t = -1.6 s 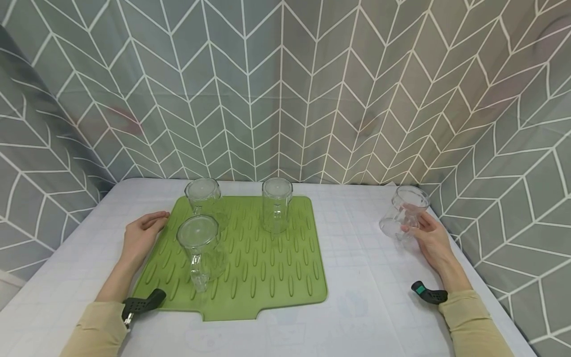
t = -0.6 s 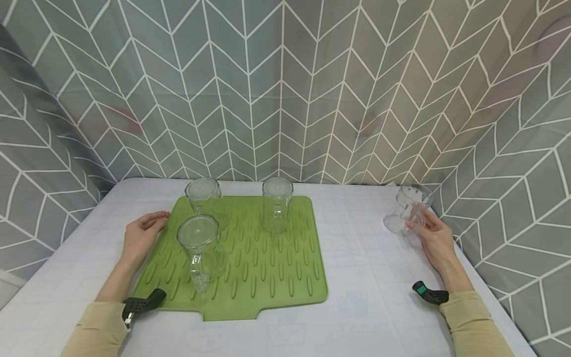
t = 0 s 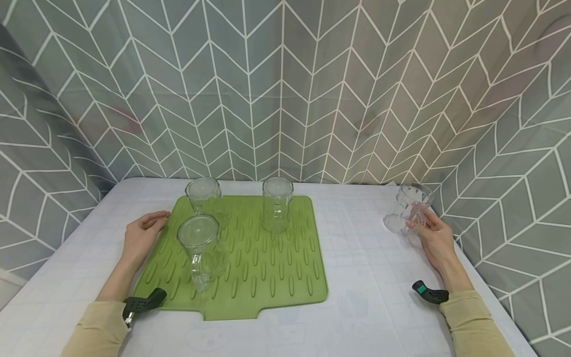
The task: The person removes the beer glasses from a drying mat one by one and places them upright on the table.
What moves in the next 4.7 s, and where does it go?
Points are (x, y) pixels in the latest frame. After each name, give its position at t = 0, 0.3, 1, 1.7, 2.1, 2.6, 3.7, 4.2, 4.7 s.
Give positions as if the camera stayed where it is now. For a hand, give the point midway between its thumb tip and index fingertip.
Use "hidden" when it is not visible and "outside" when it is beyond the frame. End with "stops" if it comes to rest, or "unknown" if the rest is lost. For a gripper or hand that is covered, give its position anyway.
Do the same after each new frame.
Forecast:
right hand: (418, 215) (419, 214) (430, 209) (439, 198) (440, 192) (429, 188) (414, 190) (404, 191) (388, 190)

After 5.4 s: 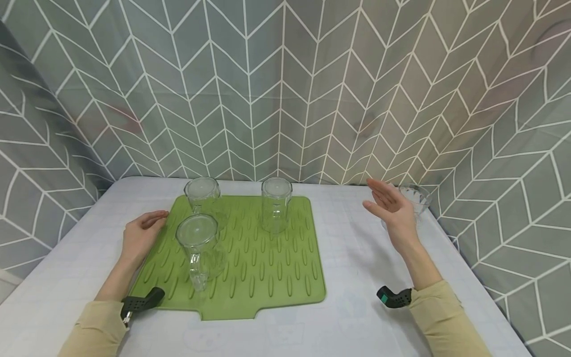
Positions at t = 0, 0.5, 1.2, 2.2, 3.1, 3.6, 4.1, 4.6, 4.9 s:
right hand: (369, 191) (352, 189) (332, 190) (308, 194) (285, 194) (278, 192) stops

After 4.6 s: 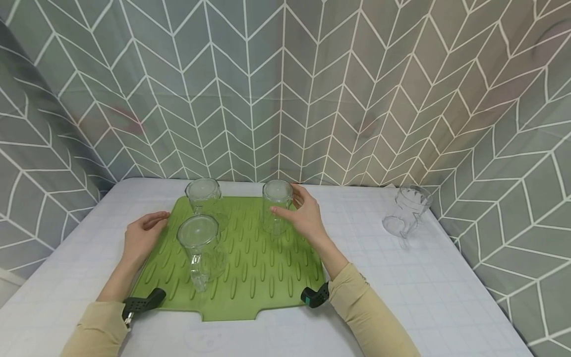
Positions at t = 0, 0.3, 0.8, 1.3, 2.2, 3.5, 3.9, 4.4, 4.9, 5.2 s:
clear glass beer mug: (277, 206) (279, 206) (281, 206) (284, 206) (290, 206) (299, 209) (301, 209) stops
right hand: (278, 196) (280, 196) (284, 195) (290, 195) (299, 196) (315, 203) (318, 205) (319, 205) stops

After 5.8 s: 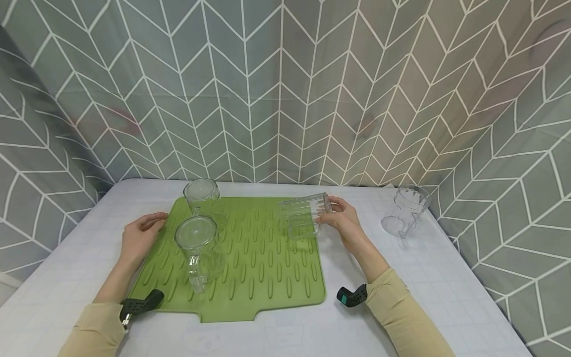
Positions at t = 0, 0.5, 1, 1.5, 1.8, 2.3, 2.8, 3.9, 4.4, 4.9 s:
clear glass beer mug: (303, 211) (303, 211) (303, 208) (302, 204) (301, 203) (300, 200) (297, 197) stops
left hand: (158, 217) (158, 217) (158, 217) (158, 217) (158, 217) (158, 217) (158, 217) (155, 198) (162, 188) (188, 193)
right hand: (321, 209) (322, 209) (323, 205) (324, 202) (323, 200) (322, 199) stops

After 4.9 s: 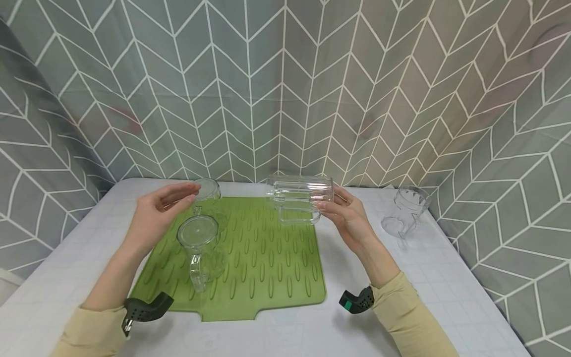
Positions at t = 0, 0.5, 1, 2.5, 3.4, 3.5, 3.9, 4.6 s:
clear glass beer mug: (300, 193) (297, 194) (293, 195) (288, 201) stops
left hand: (190, 192) (213, 204) (227, 213) (248, 224) (246, 222) (246, 222) (244, 220) (239, 215)
right hand: (322, 195) (320, 196) (318, 197) (313, 200) (312, 201) (311, 201) (310, 201) (304, 205)

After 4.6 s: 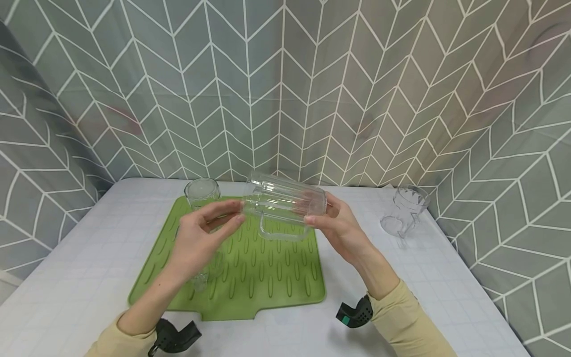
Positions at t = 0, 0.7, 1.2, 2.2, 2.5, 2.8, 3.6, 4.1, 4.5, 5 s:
clear glass beer mug: (284, 199) (281, 202) (277, 205) (270, 210) (270, 211) (271, 212) (274, 217) (279, 220) stops
left hand: (239, 215) (232, 208) (230, 207) (239, 215) (241, 217) (244, 219) (249, 223) (252, 227) stops
right hand: (303, 205) (296, 212) (291, 217) (280, 228) (278, 230) (277, 234) stops

